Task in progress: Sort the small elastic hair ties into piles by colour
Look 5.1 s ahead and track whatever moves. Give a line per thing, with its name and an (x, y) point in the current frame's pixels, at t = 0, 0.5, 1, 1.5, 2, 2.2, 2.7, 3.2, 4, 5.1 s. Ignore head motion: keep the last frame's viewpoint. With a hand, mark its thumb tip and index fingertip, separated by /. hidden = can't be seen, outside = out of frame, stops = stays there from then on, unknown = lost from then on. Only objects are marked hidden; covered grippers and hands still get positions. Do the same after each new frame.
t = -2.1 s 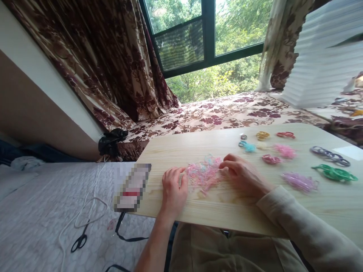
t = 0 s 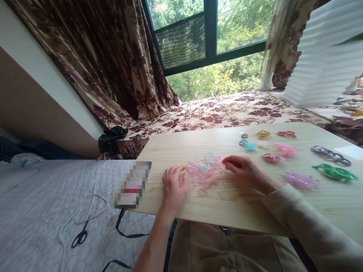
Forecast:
small purple hair tie: (222, 164) (225, 162) (239, 175) (239, 174) (305, 176) hidden hidden hidden hidden hidden
left hand: (184, 172)/(188, 168) (185, 173)/(188, 168) (185, 173)/(187, 169) (186, 173)/(187, 169) (186, 172)/(187, 169) (185, 172)/(186, 169) (184, 170)/(188, 169) (184, 173)/(187, 170) (195, 157)/(194, 154) (187, 158)/(189, 156)
right hand: (225, 162)/(222, 166) (229, 159)/(226, 162) (253, 172)/(249, 176) (244, 172)/(244, 180) (312, 175)/(307, 181) (282, 181)/(274, 178) (237, 179)/(230, 178) (236, 180)/(229, 178) (213, 180)/(209, 183) (233, 177)/(233, 181)

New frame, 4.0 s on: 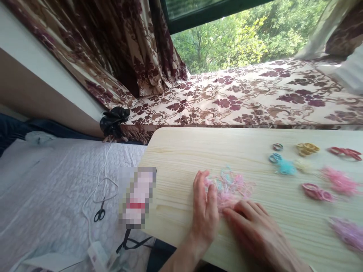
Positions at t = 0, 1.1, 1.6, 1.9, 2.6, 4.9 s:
small pale yellow hair tie: hidden hidden (250, 209) (261, 215) (320, 165) hidden
left hand: (211, 184)/(208, 172) (200, 181)/(202, 174) (204, 183)/(206, 175) stops
right hand: (233, 219)/(226, 219) (262, 225)/(259, 223) (255, 211)/(254, 218) (269, 217)/(265, 224) (326, 164)/(325, 171) unknown

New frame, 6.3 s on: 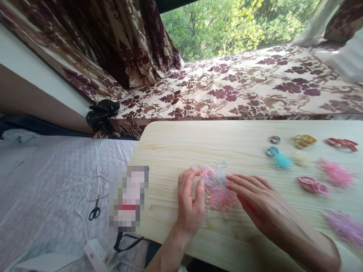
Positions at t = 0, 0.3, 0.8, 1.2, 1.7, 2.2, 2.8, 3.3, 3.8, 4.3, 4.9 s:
small blue hair tie: (223, 164) (223, 164) (234, 165) (234, 165) (278, 161) hidden hidden hidden hidden hidden hidden
right hand: (238, 191)/(222, 183) (240, 176)/(226, 172) (240, 164)/(238, 166) (238, 165)/(238, 171) (280, 156)/(280, 164) (257, 183)/(251, 181) (239, 187)/(229, 182) (237, 185)/(230, 187) (237, 183)/(235, 192) (227, 176)/(230, 182) (228, 172)/(232, 180)

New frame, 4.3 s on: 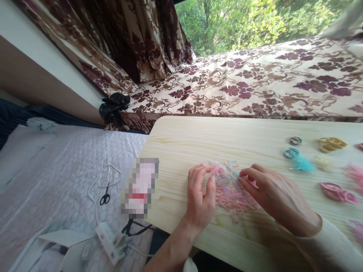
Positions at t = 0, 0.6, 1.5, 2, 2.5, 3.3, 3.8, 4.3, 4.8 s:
small blue hair tie: (237, 177) (237, 175) (248, 181) (244, 178) (252, 179) (318, 174) hidden hidden hidden
right hand: (241, 175)/(242, 181) (242, 171)/(245, 179) (255, 179)/(254, 188) (249, 179)/(246, 181) (258, 177)/(255, 185) (321, 175)/(315, 176) (281, 208)/(270, 207) (285, 195)/(267, 186) (292, 214)/(272, 205)

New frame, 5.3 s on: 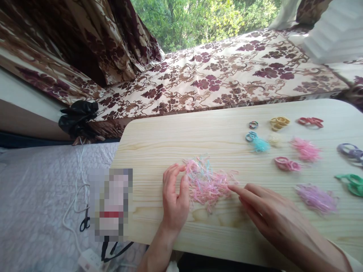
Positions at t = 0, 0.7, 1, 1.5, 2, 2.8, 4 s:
right hand: (244, 197)/(232, 194) (233, 178)/(225, 175) (236, 178)/(232, 183) (236, 179)/(230, 181) (235, 179)/(230, 183) (228, 172)/(230, 180) unknown

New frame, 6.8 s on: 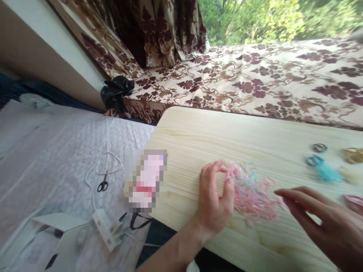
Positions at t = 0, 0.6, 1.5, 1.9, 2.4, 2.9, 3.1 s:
small blue hair tie: hidden hidden (256, 173) (255, 174) (274, 179) (300, 191) (340, 183)
left hand: (228, 179)/(226, 161) (228, 179)/(226, 163) (230, 180)/(230, 166) (230, 180)/(232, 166) (230, 179)/(232, 168) (230, 180)/(233, 170) (230, 180)/(234, 172)

